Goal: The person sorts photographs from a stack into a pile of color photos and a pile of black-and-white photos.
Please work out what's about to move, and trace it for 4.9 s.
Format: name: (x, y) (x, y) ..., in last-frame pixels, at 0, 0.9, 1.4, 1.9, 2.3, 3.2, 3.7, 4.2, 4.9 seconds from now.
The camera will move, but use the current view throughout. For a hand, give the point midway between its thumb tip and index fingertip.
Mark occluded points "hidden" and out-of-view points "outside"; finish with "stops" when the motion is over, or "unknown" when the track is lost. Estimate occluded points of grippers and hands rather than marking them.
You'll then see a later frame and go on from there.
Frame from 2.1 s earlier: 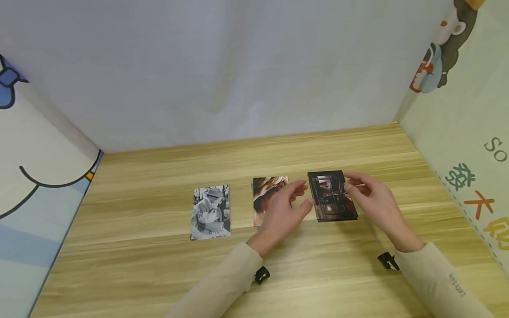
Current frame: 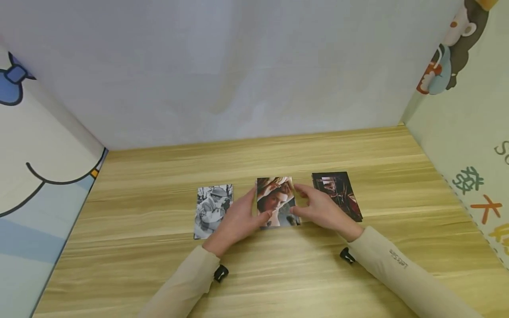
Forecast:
color portrait photo of a woman: (278, 201) (276, 201) (276, 198) (277, 197) (279, 194) (282, 193) (285, 191) (295, 190) (308, 189)
left hand: (260, 195) (260, 197) (255, 193) (253, 191) (254, 191) (259, 191) (263, 190) (271, 189) (283, 187)
right hand: (287, 194) (287, 192) (290, 188) (290, 188) (292, 187) (296, 186) (302, 186) (310, 184) (323, 183)

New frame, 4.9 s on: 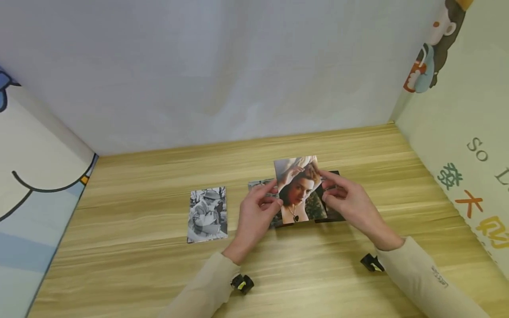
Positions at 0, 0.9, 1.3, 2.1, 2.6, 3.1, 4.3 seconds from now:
color portrait photo of a woman: (300, 189) (320, 184) (326, 184) (334, 185) (334, 187) stops
left hand: (275, 188) (294, 183) (298, 183) (306, 183) (307, 184) stops
right hand: (314, 183) (334, 178) (339, 179) (346, 178) (345, 177) (342, 179) (339, 183)

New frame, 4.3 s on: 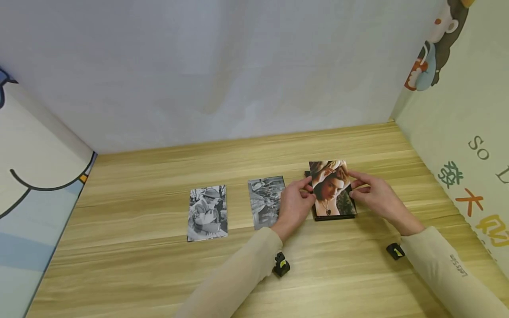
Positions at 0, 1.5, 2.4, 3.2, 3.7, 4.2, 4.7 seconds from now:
left hand: (305, 185) (302, 188) (302, 190) (301, 198) (304, 186) (309, 181) (290, 177)

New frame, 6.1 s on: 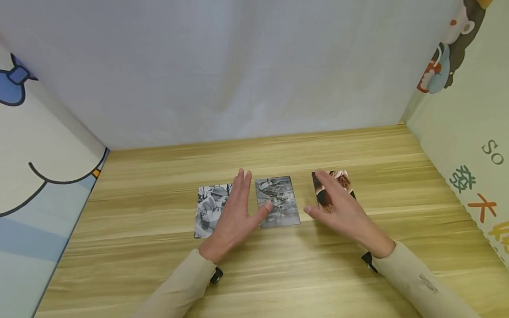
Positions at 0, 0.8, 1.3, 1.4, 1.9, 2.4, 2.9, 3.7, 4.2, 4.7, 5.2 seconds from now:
right hand: (305, 187) (290, 188) (287, 188) (287, 189) (287, 188) (287, 189) (287, 191) (290, 187) (291, 188) stops

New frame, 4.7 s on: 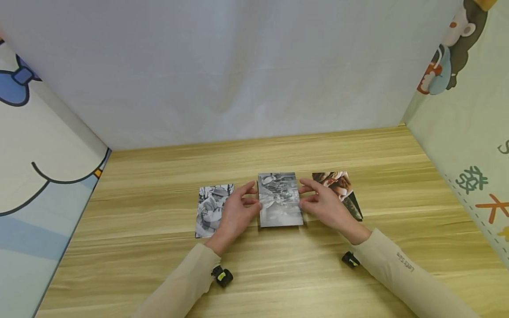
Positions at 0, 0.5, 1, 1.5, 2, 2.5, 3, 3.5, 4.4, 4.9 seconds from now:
black-and-white group photo: (280, 199) (281, 196) (280, 194) (278, 192) (271, 190) (262, 188) (250, 188) (239, 189) (225, 194) (219, 197)
left hand: (254, 191) (257, 192) (257, 191) (254, 190) (247, 188) (237, 187) (226, 186) (216, 187) (206, 190) (201, 192)
right hand: (294, 189) (295, 189) (294, 186) (293, 185) (287, 183) (277, 181) (267, 181) (256, 182) (243, 183) (237, 186)

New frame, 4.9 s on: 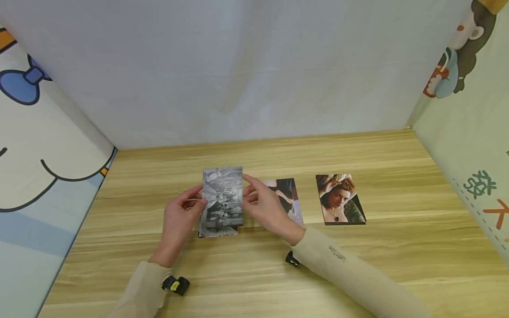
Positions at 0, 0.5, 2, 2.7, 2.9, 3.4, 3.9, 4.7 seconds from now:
black-and-white group photo: (222, 197) (218, 199) (219, 206) stops
left hand: (204, 191) (201, 193) (202, 199) (204, 202) (204, 203) (204, 203) (201, 203) (201, 200)
right hand: (240, 186) (235, 188) (235, 194) (236, 196) (236, 197) (236, 205) (236, 204) (235, 198)

